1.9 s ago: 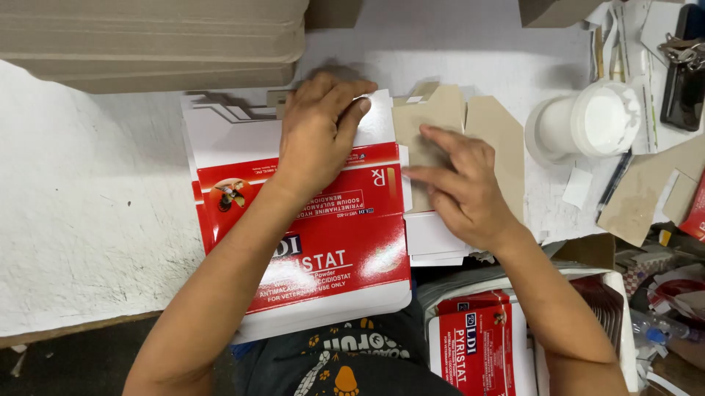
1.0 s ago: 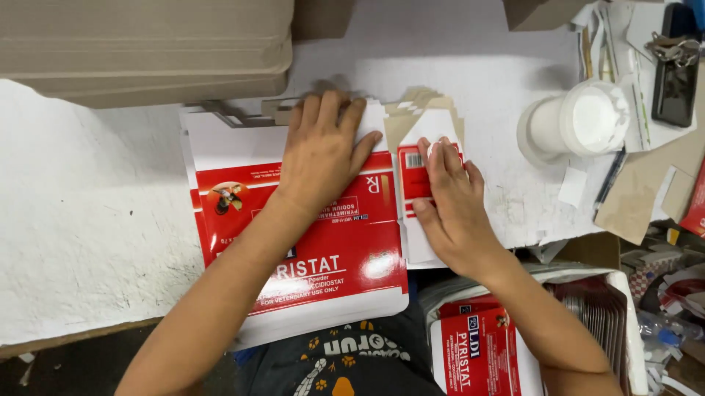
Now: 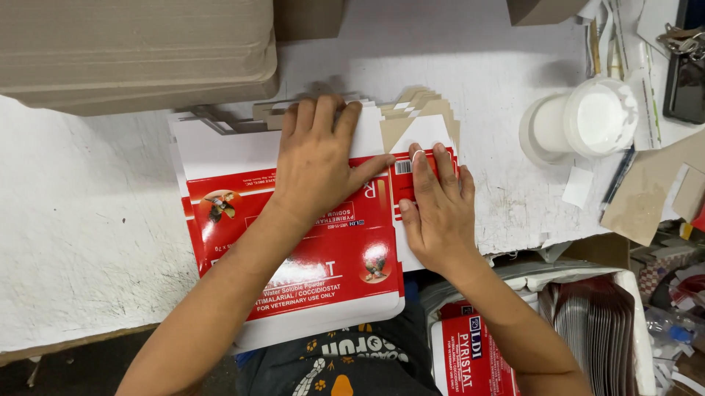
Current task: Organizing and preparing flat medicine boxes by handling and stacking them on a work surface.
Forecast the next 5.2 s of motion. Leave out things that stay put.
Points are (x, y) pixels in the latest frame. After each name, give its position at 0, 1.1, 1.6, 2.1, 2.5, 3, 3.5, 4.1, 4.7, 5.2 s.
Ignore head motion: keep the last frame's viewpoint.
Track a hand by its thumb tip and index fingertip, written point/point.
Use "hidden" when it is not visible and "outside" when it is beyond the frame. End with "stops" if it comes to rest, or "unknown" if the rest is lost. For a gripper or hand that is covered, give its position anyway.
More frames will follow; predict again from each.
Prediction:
red and white Pyristat carton: hidden hidden outside (336, 218) (340, 219) (342, 225) (337, 220) (336, 222) (334, 217) (327, 214)
right hand: (406, 199)/(420, 151) (404, 199)/(425, 150) (424, 205)/(472, 156) (436, 219)/(464, 162) (432, 222)/(469, 161) (415, 212)/(466, 161) (443, 198)/(442, 158) (446, 228)/(417, 210) (472, 245)/(507, 174) (419, 207)/(446, 162)

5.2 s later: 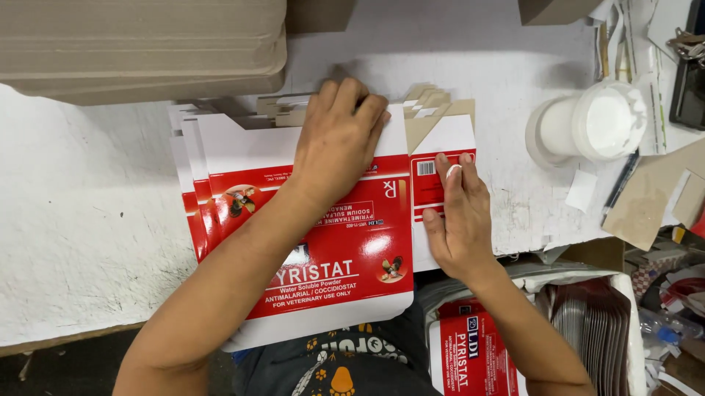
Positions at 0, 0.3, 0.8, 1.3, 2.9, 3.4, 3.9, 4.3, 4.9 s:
red and white Pyristat carton: (335, 213) (336, 212) (338, 213) (330, 214) (322, 222) (322, 222) (322, 222) hidden hidden
red and white Pyristat carton: hidden hidden hidden hidden hidden hidden hidden (373, 234) (332, 221)
left hand: (385, 116)/(381, 106) (409, 162)/(381, 101) (414, 193)/(387, 91) (304, 255)/(258, 195) unknown
right hand: (426, 208)/(456, 162) (425, 206)/(455, 158) (428, 202)/(455, 155) (416, 210)/(439, 160) (410, 205)/(464, 155) (411, 203)/(463, 153) (418, 203)/(475, 152) (456, 199)/(472, 169) (608, 231)/outside

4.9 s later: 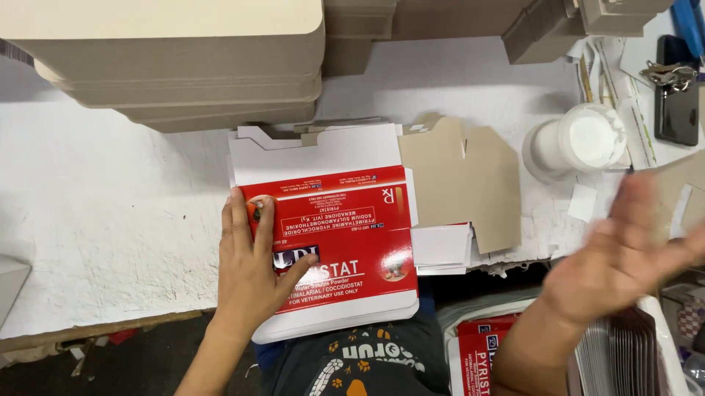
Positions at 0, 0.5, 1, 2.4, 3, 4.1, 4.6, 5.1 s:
red and white Pyristat carton: (347, 220) (345, 221) (350, 229) (349, 225) (349, 225) (348, 226) (366, 231) (368, 232)
left hand: (307, 255)/(267, 196) (314, 262)/(268, 200) (392, 180)/(364, 128) (387, 143)/(382, 130) (386, 144)/(382, 130) (393, 153)/(380, 131) (399, 155)/(386, 133) (400, 154)/(388, 132)
right hand: (586, 216)/(684, 209) (420, 204)/(461, 154) (414, 210)/(452, 159) (414, 213)/(460, 161) (415, 213)/(460, 161) (436, 214)/(489, 156) (556, 168)/(599, 138) (561, 165)/(596, 145)

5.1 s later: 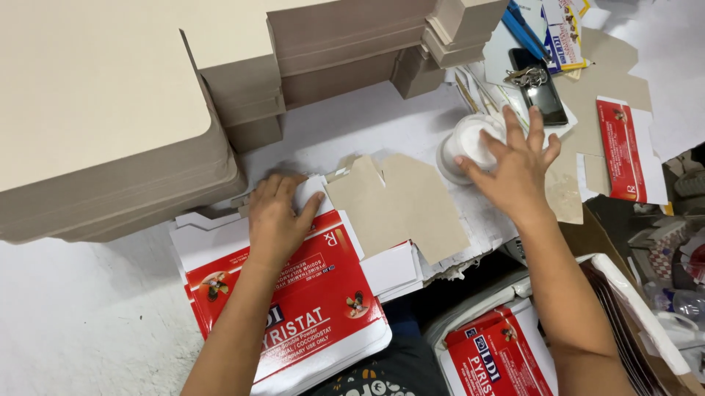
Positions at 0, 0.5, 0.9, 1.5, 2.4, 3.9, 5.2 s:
red and white Pyristat carton: (312, 272) (312, 269) (300, 270) (298, 268) (301, 270) (294, 268) (298, 279)
left hand: (319, 196)/(303, 180) (318, 194)/(302, 178) (309, 189)/(297, 177) (308, 187)/(297, 177) (308, 187)/(298, 180) (330, 211)/(293, 176) unknown
right hand: (457, 165)/(479, 141) (458, 167)/(481, 137) (437, 206)/(427, 192) (358, 223)/(341, 216) (389, 264)/(362, 258) (358, 235)/(359, 193) (374, 241)/(377, 195)

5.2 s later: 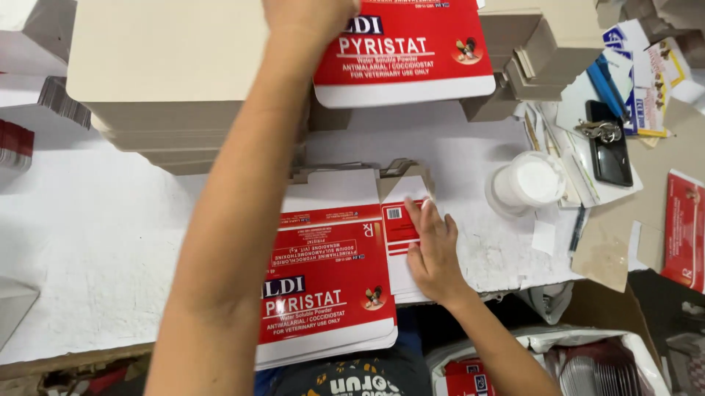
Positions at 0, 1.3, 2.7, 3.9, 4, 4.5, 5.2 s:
right hand: (411, 244)/(428, 202) (402, 252)/(423, 200) (416, 234)/(399, 208) (432, 258)/(409, 237) (427, 241)/(404, 220) (427, 266)/(407, 251) (403, 239)/(416, 196)

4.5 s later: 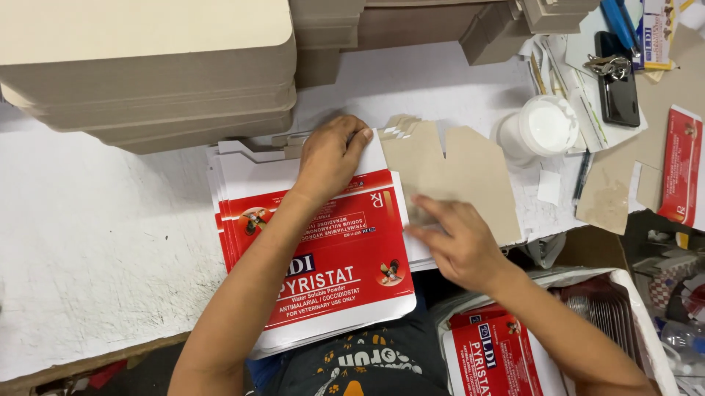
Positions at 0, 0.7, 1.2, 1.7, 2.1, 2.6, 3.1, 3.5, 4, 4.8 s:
red and white Pyristat carton: (340, 224) (328, 222) (327, 220) (332, 225) (327, 235) (347, 255) (363, 247) hidden hidden hidden
stack of folded Pyristat cartons: (332, 238) (332, 238) (332, 238) (332, 238) (325, 242) (342, 258) (362, 234) (317, 173) (335, 217) (319, 211)
left hand: (367, 132)/(364, 134) (373, 141)/(362, 132) (373, 141)/(365, 129) (394, 194)/(363, 127) (303, 245)/(236, 196) (278, 267)/(238, 245) (240, 316)/(224, 276) (207, 292)/(186, 230) (140, 290)/(184, 265) (161, 286)/(101, 228)
right hand: (436, 232)/(415, 219) (408, 206)/(422, 158) (405, 202)/(419, 156) (411, 202)/(425, 159) (420, 207)/(441, 154) (437, 215)/(482, 151) (467, 224)/(540, 141) (443, 220)/(453, 161) (479, 191)/(487, 174) (441, 211)/(505, 135)

